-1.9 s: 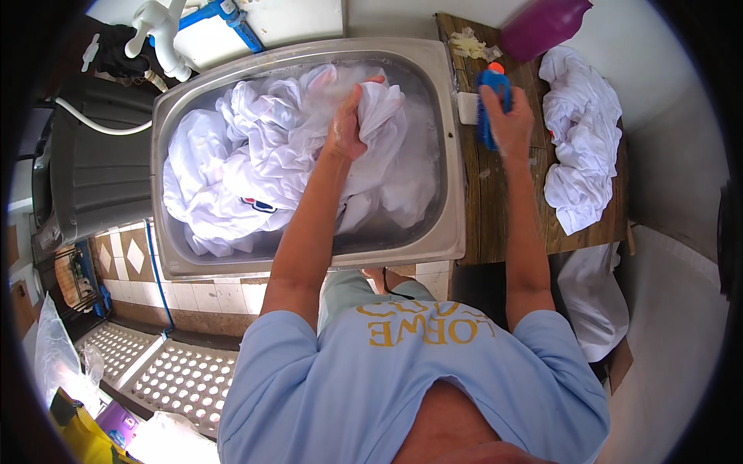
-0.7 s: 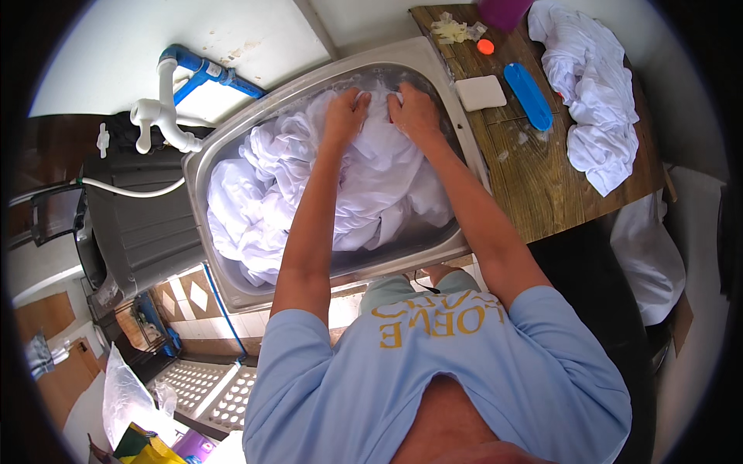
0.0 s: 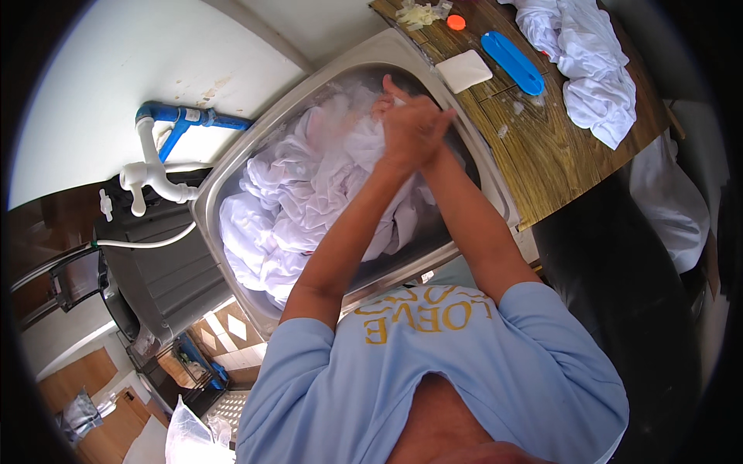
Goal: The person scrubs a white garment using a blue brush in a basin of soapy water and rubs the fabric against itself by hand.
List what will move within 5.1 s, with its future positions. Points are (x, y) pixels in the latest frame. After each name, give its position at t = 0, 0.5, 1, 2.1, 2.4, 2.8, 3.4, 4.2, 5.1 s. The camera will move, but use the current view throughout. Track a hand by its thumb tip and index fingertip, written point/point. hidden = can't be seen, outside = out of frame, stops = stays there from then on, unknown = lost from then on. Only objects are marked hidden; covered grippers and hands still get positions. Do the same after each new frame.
white garment with red label: (363, 162) (377, 176) (370, 162) (380, 181) (370, 173) (364, 165) (373, 192) (342, 157) (373, 164)
left hand: (445, 110)/(433, 121) (375, 77)/(376, 85) (362, 68)/(364, 91) (379, 77)/(376, 88) (361, 77)/(354, 94) (364, 82)/(368, 92) (383, 98)/(377, 104) (251, 86)/(262, 111) (355, 113)/(345, 107)
right hand: (404, 87)/(390, 91) (390, 77)/(369, 88) (400, 75)/(382, 89) (392, 83)/(380, 100) (390, 73)/(382, 93) (401, 67)/(390, 86) (389, 81)/(367, 100) (372, 83)/(372, 74) (377, 109)/(382, 105)

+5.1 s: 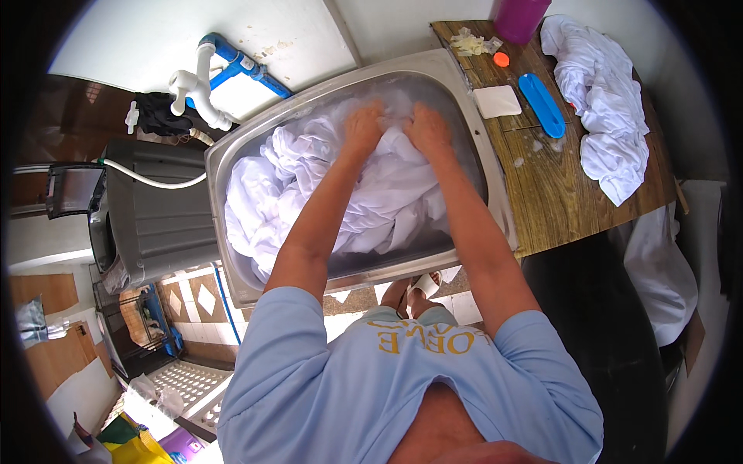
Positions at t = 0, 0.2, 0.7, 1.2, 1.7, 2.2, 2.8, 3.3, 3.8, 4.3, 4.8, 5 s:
white garment with red label: (391, 168) (390, 154) (391, 145) (375, 173) (371, 178) (406, 158) (420, 144) (423, 150) (400, 175) (398, 193) (383, 192) (392, 190)
left hand: (388, 117)/(381, 109) (379, 104)/(379, 105) (369, 87)/(367, 83) (357, 106)/(372, 104) (359, 127)/(371, 113) (390, 121)/(396, 113) (487, 120)/(488, 102) (429, 102)/(439, 97) (395, 114)/(393, 122) (398, 113)/(396, 117) (385, 108)/(382, 113) (388, 108)/(386, 112)
right hand: (410, 119)/(415, 116) (417, 103)/(424, 110) (420, 91)/(429, 95) (365, 157)/(364, 150) (369, 164)/(368, 159) (496, 110)/(494, 97) (513, 121)/(511, 106) (446, 63)/(427, 80) (405, 102)/(389, 112) (397, 108)/(375, 116) stops

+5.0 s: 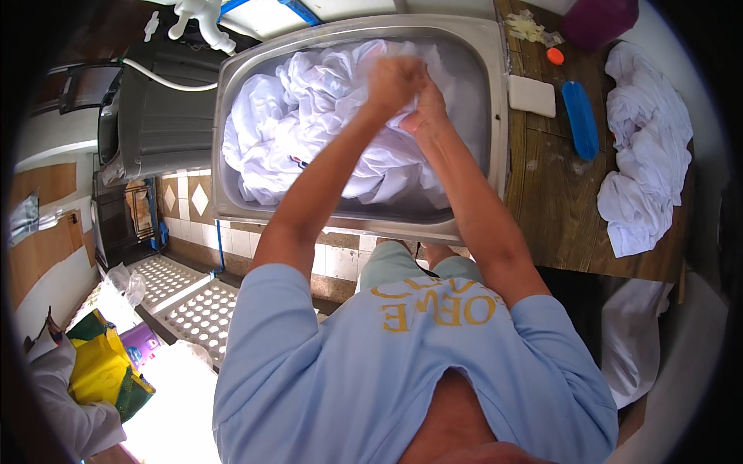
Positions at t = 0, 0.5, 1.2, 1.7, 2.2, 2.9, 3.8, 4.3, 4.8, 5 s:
white garment with red label: (391, 145) (393, 149) (402, 147) (393, 137) (397, 127) (393, 133) (392, 106) (390, 127) (391, 130) (379, 122)
left hand: (413, 61)/(410, 64) (411, 62)/(408, 68) (424, 61)/(416, 68) (411, 56)/(396, 71) (392, 82)/(386, 81) (432, 63)/(424, 72) (446, 63)/(435, 73) (419, 53)/(412, 65) (426, 60)/(416, 70) (439, 69)/(426, 81)
right hand: (422, 60)/(397, 65) (424, 63)/(400, 66) (429, 63)/(409, 70) (431, 58)/(406, 67) (420, 79)/(430, 71) (431, 61)/(407, 67) (447, 63)/(429, 66) (442, 58)/(425, 67) (445, 62)/(420, 65) (448, 60)/(426, 71)

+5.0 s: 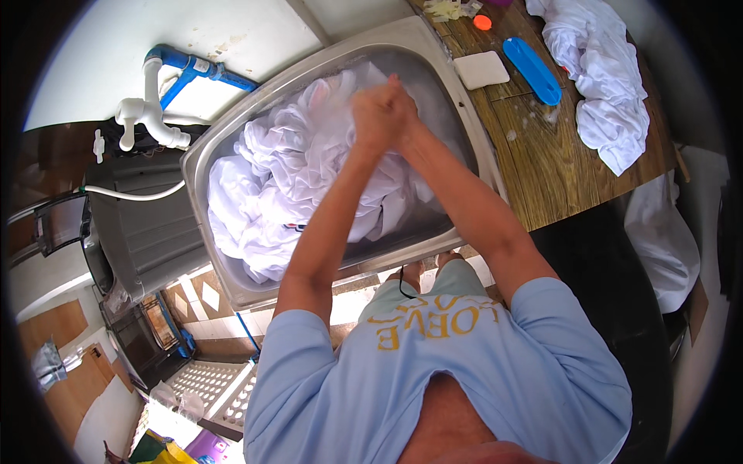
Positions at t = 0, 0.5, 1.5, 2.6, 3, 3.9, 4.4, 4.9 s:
white garment with red label: (354, 157) (367, 156) (382, 173) (350, 161) (343, 166) (361, 155) (356, 156) (359, 132)
left hand: (388, 83)/(380, 99) (356, 108)/(340, 114) (392, 82)/(385, 99) (370, 88)/(373, 97) (375, 86)/(373, 98) (329, 105)/(332, 111) (334, 116)/(335, 103) (399, 72)/(398, 57)
right hand: (390, 71)/(375, 91) (380, 99)/(390, 93) (382, 76)/(370, 86) (381, 68)/(364, 84) (381, 72)/(376, 95) (357, 80)/(367, 79) (352, 87)/(359, 79) (419, 94)/(396, 93)

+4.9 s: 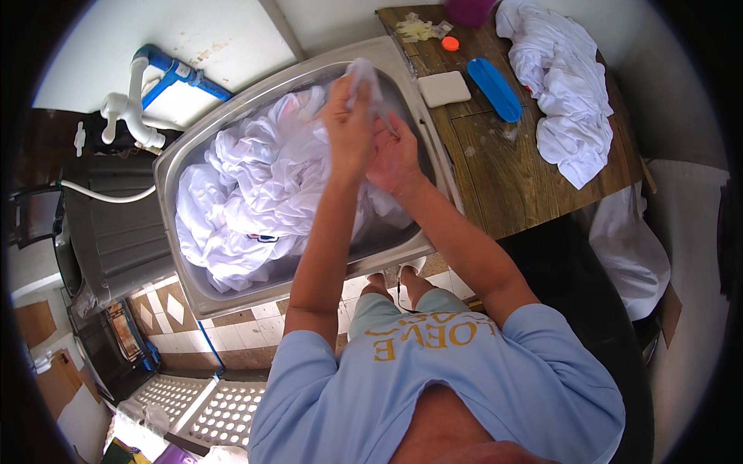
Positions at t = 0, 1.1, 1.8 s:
white garment with red label: (325, 145) (317, 168) (328, 191)
left hand: (367, 89)/(368, 75) (298, 124)/(305, 112) (341, 118)/(337, 123)
right hand: (385, 112)/(364, 110) (342, 102)/(323, 109) (335, 110)/(324, 124)

